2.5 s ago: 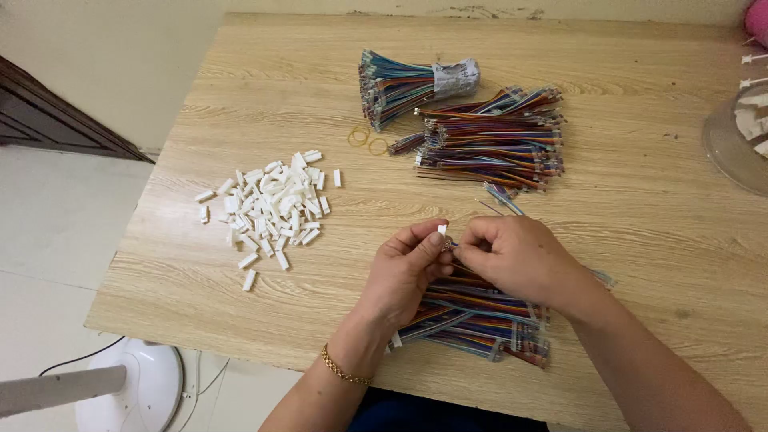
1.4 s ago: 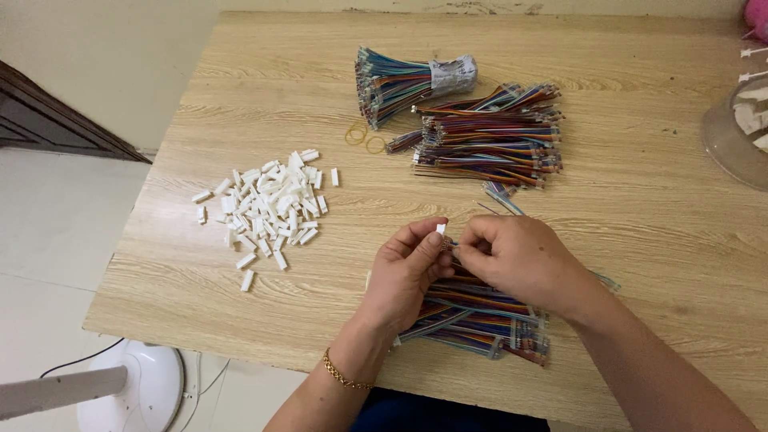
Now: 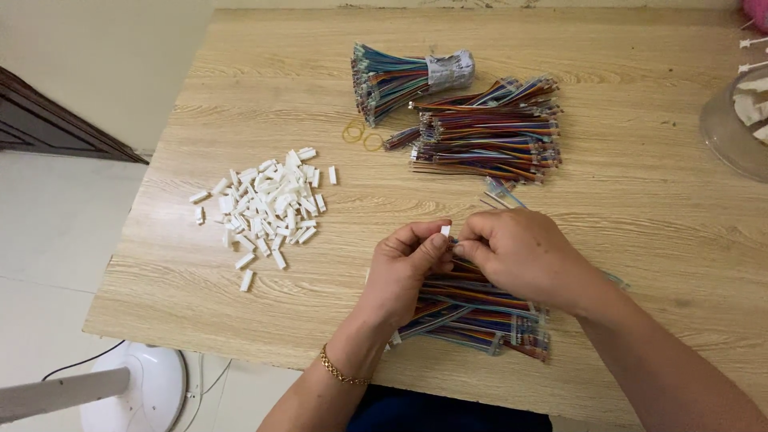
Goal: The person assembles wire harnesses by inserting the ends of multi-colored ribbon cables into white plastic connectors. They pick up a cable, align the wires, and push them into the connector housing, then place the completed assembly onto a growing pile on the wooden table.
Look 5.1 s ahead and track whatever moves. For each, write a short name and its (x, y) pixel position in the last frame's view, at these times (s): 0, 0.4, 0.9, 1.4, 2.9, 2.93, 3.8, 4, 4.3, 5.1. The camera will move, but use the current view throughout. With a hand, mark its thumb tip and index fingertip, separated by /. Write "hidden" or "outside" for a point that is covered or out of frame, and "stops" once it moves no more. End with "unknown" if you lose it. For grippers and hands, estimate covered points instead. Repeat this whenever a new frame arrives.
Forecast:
white plastic connector with wires: (445, 232) (442, 229) (441, 227) (437, 223) (392, 217) (391, 217) hidden hidden hidden hidden
blue and purple ribbon cable: (504, 198) (488, 206) (490, 203) (485, 198) (459, 211) (459, 210) (434, 215) (429, 222) (423, 217) (419, 209)
left hand: (442, 238)/(448, 226) (438, 236)/(443, 226) (434, 229)/(443, 221) (431, 228)/(438, 220) (389, 219)/(394, 209) (389, 219)/(394, 209) (470, 247)/(461, 230) (465, 230)/(468, 221) (454, 220)/(460, 217) (463, 222)/(469, 219)
right hand: (460, 249)/(469, 251) (453, 251)/(462, 254) (452, 244)/(450, 239) (441, 241)/(450, 247) (497, 225)/(501, 235) (498, 224)/(501, 234) (481, 226)/(479, 234) (484, 227)/(477, 236) (484, 229)/(483, 228) (482, 224)/(481, 229)

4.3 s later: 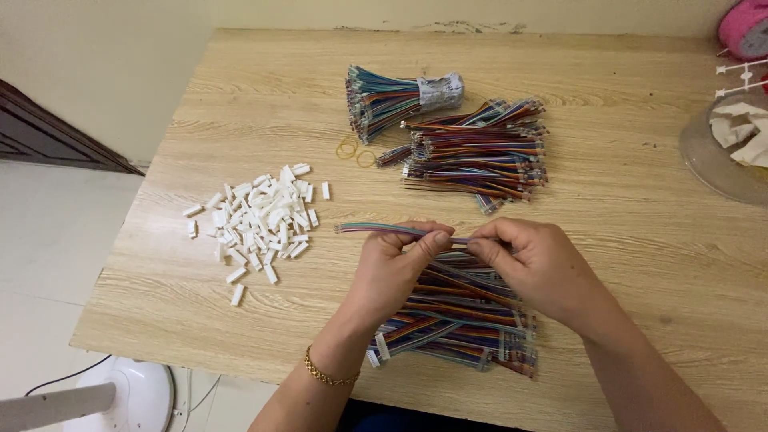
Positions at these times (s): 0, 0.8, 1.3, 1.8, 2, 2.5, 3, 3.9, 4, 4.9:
blue and purple ribbon cable: (414, 233) (410, 225) (433, 224) (466, 237) (465, 240) (452, 237) stops
left hand: (444, 237)/(450, 233) (452, 238)/(458, 236) (417, 218)/(420, 224) (402, 224)/(406, 229) (416, 226)/(419, 227) (444, 235)/(448, 237) (423, 224)/(444, 237) (434, 233)/(445, 241) (433, 232)/(443, 237) (435, 232)/(439, 239)
right hand: (473, 245)/(472, 245) (471, 241)/(470, 245) (500, 242)/(494, 249) (535, 244)/(527, 255) (520, 248)/(519, 254) (456, 239)/(451, 237) (462, 246)/(464, 251) (453, 249)/(463, 245) (457, 247)/(462, 241) (452, 242)/(452, 242)

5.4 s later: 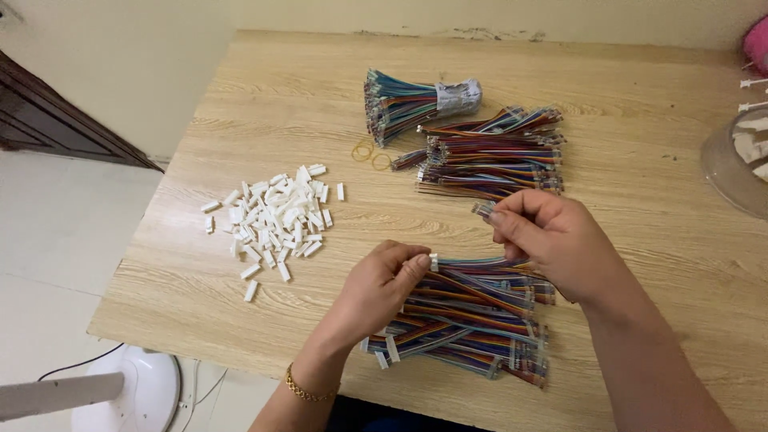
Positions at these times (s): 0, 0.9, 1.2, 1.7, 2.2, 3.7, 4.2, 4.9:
white plastic connector with wires: (433, 262) (436, 243) (438, 245) (442, 244) (445, 244) (450, 245) (453, 248) (457, 251)
blue and purple ribbon cable: (492, 216) (467, 250) (469, 251) (470, 252) (473, 252) (477, 257) (478, 260) (481, 263)
left hand: (427, 259)/(427, 254) (426, 234)/(435, 247) (431, 237)/(439, 249) (437, 240)/(447, 250) (443, 241)/(455, 247) (448, 247)/(458, 248) (451, 253)/(460, 251) (454, 255)/(462, 256)
right hand: (498, 214)/(492, 224) (463, 249)/(469, 253) (464, 249)/(471, 252) (466, 249)/(473, 253) (467, 252)/(475, 250) (472, 249)/(472, 255) (473, 255)/(477, 253) (476, 262)/(481, 254)

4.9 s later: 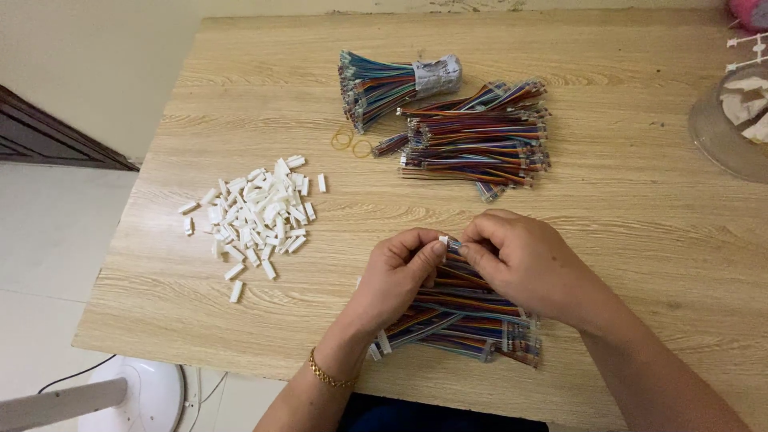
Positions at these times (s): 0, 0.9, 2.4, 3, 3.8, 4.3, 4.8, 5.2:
white plastic connector with wires: (444, 241) (441, 239) (433, 246) (435, 247) (432, 247) (431, 252) (397, 245) (399, 245)
left hand: (441, 246)/(450, 246) (439, 242)/(446, 242) (429, 246)/(438, 244) (431, 247)/(441, 245) (429, 251)/(437, 249) (431, 255)/(439, 256) (401, 247)/(398, 233) (416, 238)/(414, 225)
right hand: (462, 251)/(467, 244) (458, 240)/(462, 238) (449, 244)/(450, 244) (442, 252)/(448, 250) (438, 255)/(446, 254) (439, 258)/(445, 261) (494, 196)/(507, 189) (485, 202)/(504, 192)

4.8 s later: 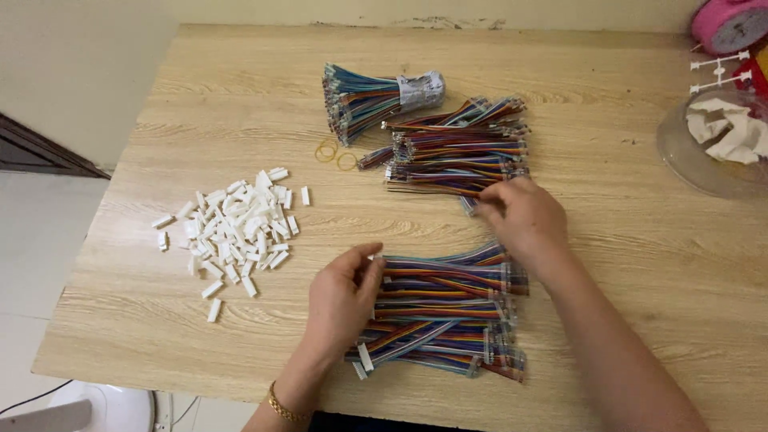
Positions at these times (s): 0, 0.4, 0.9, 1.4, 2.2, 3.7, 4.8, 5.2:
white plastic connector with wires: (377, 258) (382, 256) (389, 254) (396, 252) stops
left hand: (380, 262)/(377, 247) (395, 253)/(393, 240) (428, 193)/(420, 181) (399, 182)/(395, 170) (416, 205)/(409, 182) (433, 248)/(446, 231) (431, 182)/(442, 175) (445, 202)/(444, 180)
right hand: (473, 210)/(486, 203) (464, 216)/(483, 205) (486, 191)/(496, 188) (473, 193)/(475, 185) (498, 204)/(496, 193) (495, 208)/(497, 200) (529, 193)/(536, 179) (532, 138)/(548, 133)

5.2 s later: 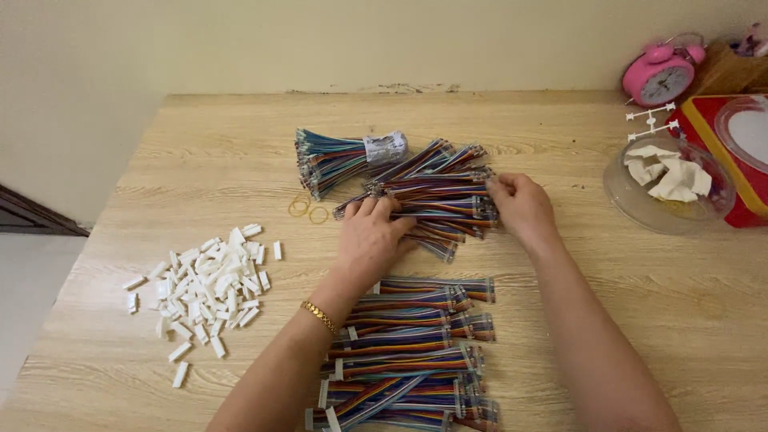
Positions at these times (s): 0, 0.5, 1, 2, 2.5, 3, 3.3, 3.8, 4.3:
white plastic connector with wires: (377, 286) (377, 286) (377, 286) (377, 286) (470, 287) hidden hidden hidden hidden
blue and purple ribbon cable: (437, 284) (437, 284) (437, 284) (437, 284) (534, 300) hidden hidden hidden hidden
pile of ribbon cables with white connectors: (408, 355) (408, 355) (408, 355) (393, 365) (490, 338) (706, 312) (644, 337) stops
multicolored ribbon cable: (438, 180) (439, 180) (455, 207) (253, 273) (251, 285) (354, 278) (379, 279) (375, 274) (378, 273)
left hand: (415, 244)/(414, 224) (412, 227)/(406, 220) (435, 288)/(441, 270) (300, 267)/(311, 270) (301, 283)/(311, 279) (399, 286)/(409, 295) (418, 290)/(425, 300) (407, 287)/(416, 294) (405, 286)/(412, 297)
right hand: (490, 184)/(503, 179) (497, 176)/(507, 174) (535, 211)/(540, 196) (389, 431)/(367, 295) (480, 378)/(468, 295) (672, 309)/(714, 256) (446, 310)/(438, 293) (427, 288)/(416, 292) (428, 290)/(418, 293)

